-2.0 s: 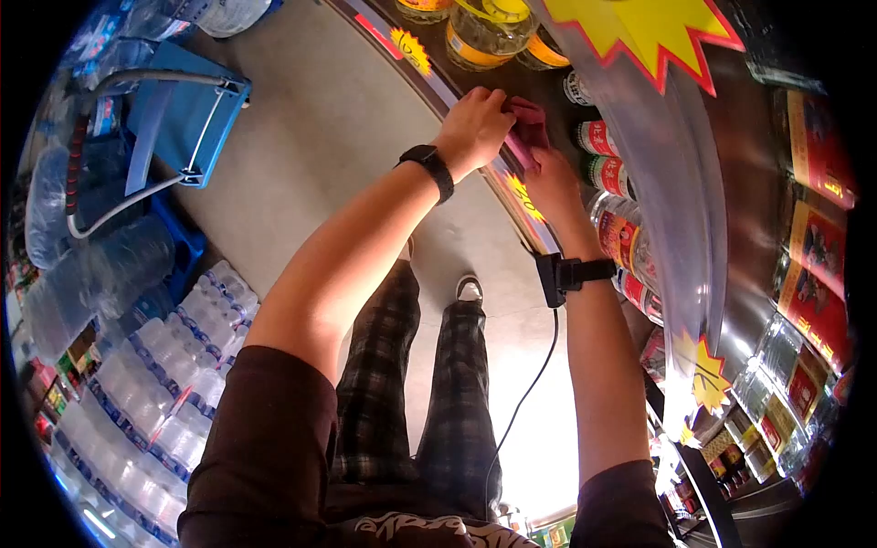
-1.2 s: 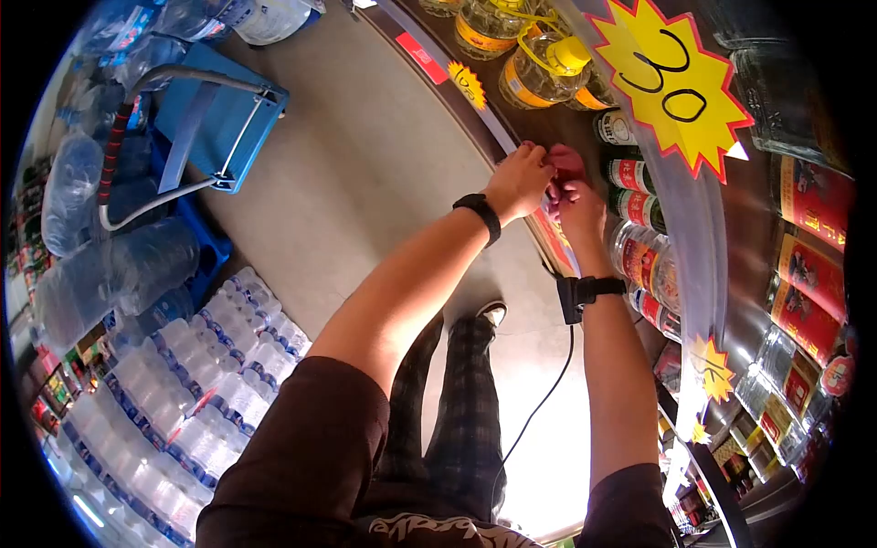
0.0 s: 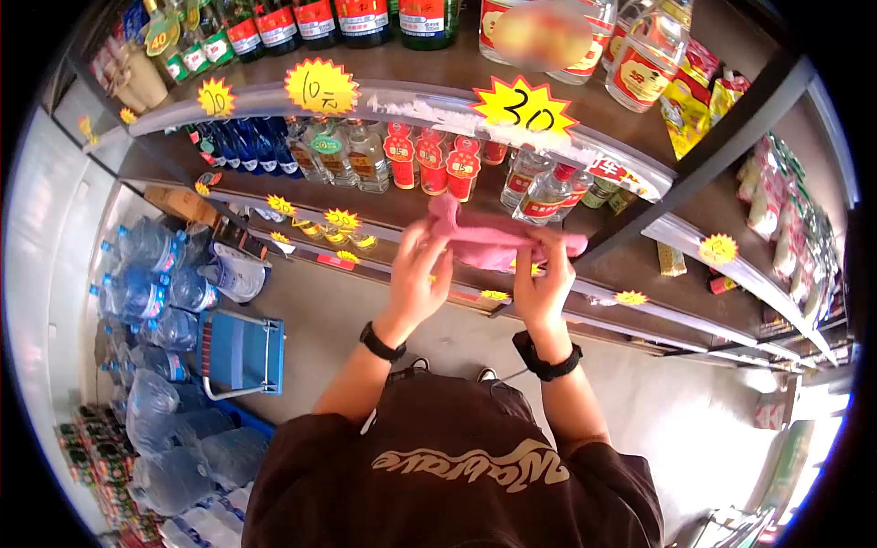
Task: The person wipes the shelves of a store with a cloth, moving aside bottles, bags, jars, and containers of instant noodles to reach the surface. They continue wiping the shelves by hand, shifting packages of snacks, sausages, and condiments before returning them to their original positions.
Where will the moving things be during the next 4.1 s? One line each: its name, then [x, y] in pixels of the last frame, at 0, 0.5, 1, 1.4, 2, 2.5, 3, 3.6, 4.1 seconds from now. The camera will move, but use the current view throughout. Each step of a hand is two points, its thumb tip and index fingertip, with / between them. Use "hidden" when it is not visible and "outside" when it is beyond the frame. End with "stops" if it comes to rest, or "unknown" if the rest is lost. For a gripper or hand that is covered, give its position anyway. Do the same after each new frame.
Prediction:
pink cleaning cloth: [491, 241] [435, 84] [508, 25] [498, 72] [549, 91] [588, 113] [530, 73] [495, 72] [519, 72]
left hand: [445, 251]/[448, 231] [406, 82]/[389, 40] [452, 7]/outside [466, 48]/[463, 45] [510, 45]/[499, 51] [595, 86]/[574, 86] [519, 48]/[494, 70] [464, 70]/[471, 69] [462, 48]/[475, 38]
right hand: [525, 243]/[531, 228] [456, 126]/[468, 76] [564, 20]/outside [516, 30]/[509, 21] [584, 68]/[582, 80] [614, 104]/[607, 105] [545, 48]/[552, 82] [536, 74]/[509, 61] [580, 92]/[575, 84]

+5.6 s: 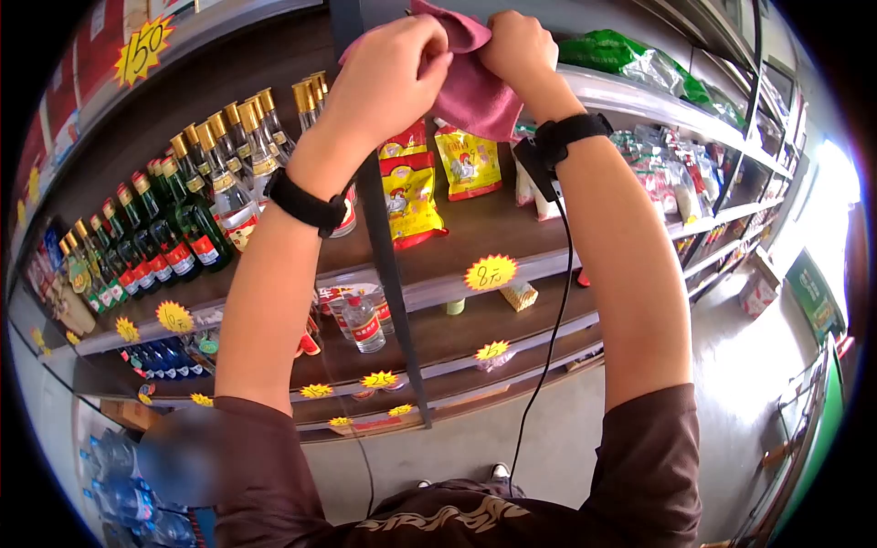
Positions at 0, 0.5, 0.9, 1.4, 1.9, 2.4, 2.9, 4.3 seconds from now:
pink cleaning cloth: [469, 82] [476, 94] [484, 88] [516, 87] [587, 93] [670, 115] [695, 124] [731, 139]
left hand: [446, 59]/[437, 39] [458, 30]/[428, 32] [470, 54]/[447, 53] [514, 56]/[484, 66] [583, 64]/[562, 68] [673, 94]/[660, 95] [699, 106]/[686, 106] [735, 130]/[726, 127]
right hand: [498, 40]/[507, 29] [464, 50]/[474, 56] [489, 76]/[489, 61] [518, 75]/[527, 62] [594, 76]/[600, 75] [673, 101]/[675, 101] [699, 111]/[698, 110] [735, 127]/[732, 128]

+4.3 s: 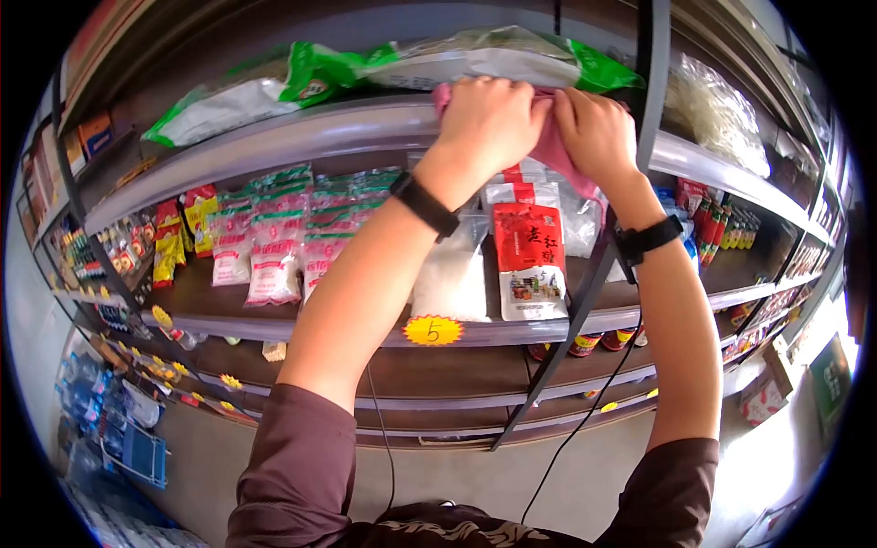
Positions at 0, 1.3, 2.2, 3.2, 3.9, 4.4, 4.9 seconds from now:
pink cleaning cloth: [545, 132] [570, 127] [693, 141] [725, 162] [762, 190] [770, 183] [773, 189]
left hand: [544, 100]/[516, 102] [538, 102]/[539, 94] [667, 130]/[679, 122] [725, 155]/[715, 144] [764, 185]/[758, 173] [771, 198]/[761, 179] [774, 200]/[767, 188]
right hand: [557, 93]/[566, 104] [613, 106]/[599, 90] [715, 144]/[708, 130] [739, 156]/[737, 153] [765, 189]/[766, 180] [776, 182]/[779, 176] [776, 189]/[771, 183]

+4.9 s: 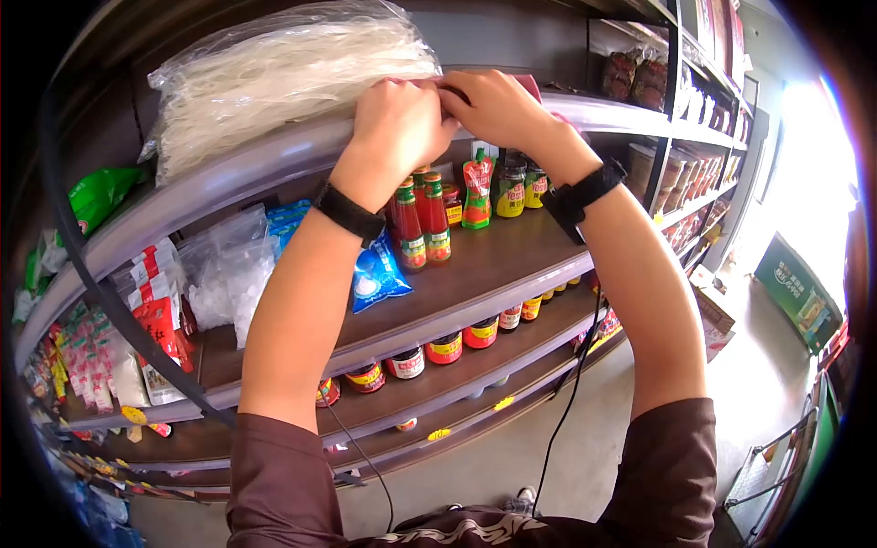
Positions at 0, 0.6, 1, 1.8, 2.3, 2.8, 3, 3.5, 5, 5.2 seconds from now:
pink cleaning cloth: [445, 96] [561, 102] [600, 107] [620, 98] [617, 104] [629, 104] [624, 104] [624, 123] [651, 117] [659, 120]
left hand: [453, 115]/[428, 104] [565, 99]/[541, 88] [604, 104]/[585, 97] [628, 108]/[599, 94] [629, 112]/[610, 94] [627, 91]/[611, 89] [617, 83]/[601, 90] [617, 86]/[595, 94] [654, 104]/[637, 107] [658, 110]/[652, 104]
right hand: [440, 93]/[440, 89] [573, 95]/[568, 93] [610, 101]/[604, 99] [622, 75]/[615, 69] [616, 96]/[602, 96] [634, 87]/[628, 86] [637, 88]/[628, 85] [629, 95]/[621, 96] [659, 118]/[656, 109] [693, 117]/[693, 113]

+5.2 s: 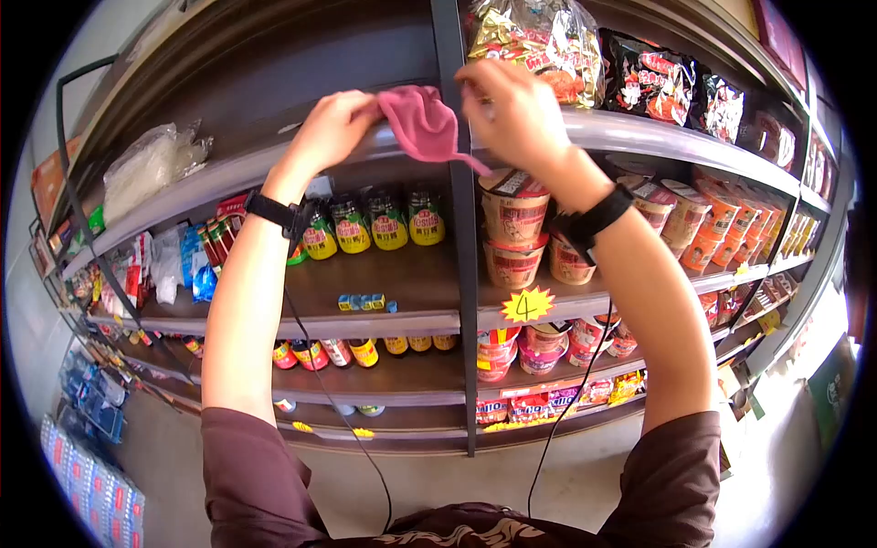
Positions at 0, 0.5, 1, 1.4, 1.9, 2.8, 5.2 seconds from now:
pink cleaning cloth: [419, 123] [516, 90] [591, 121] [542, 110] [536, 141] [639, 152] [768, 196]
left hand: [379, 109]/[383, 101] [521, 43]/[541, 23] [586, 34]/[603, 16] [507, 42]/[517, 32] [516, 92]/[514, 78] [638, 136]/[628, 110] [779, 187]/[778, 174]
right hand: [463, 88]/[466, 78] [538, 68]/[530, 53] [586, 72]/[628, 38] [583, 61]/[577, 62] [535, 91]/[541, 91] [645, 121]/[644, 112] [771, 179]/[769, 168]

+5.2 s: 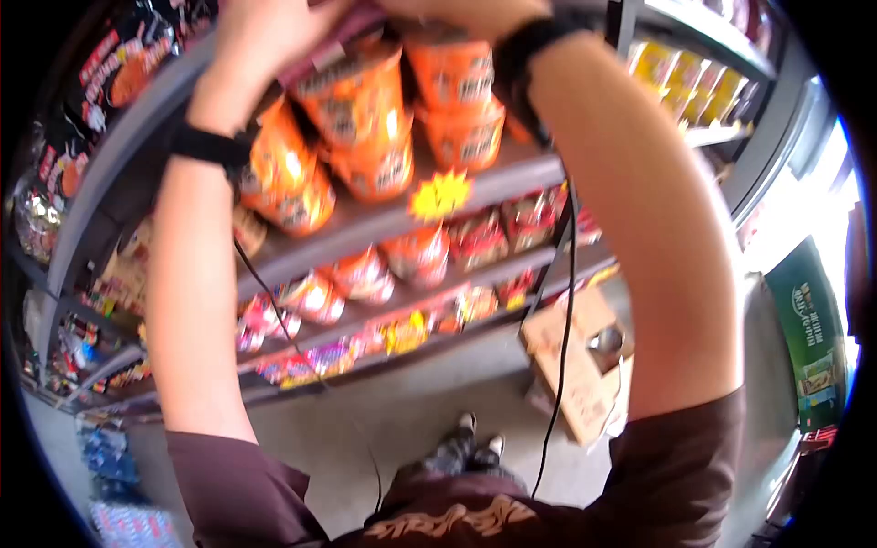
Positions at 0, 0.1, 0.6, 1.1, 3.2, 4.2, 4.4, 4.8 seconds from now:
pink cleaning cloth: [349, 27] outside outside outside [659, 25] [718, 41] [716, 25] [688, 4]
left hand: outside outside outside outside outside [688, 39]/[701, 19] [691, 18]/[705, 2] outside
right hand: outside outside outside outside outside [732, 37]/[735, 28] [729, 27]/[729, 19] [695, 18]/[695, 4]

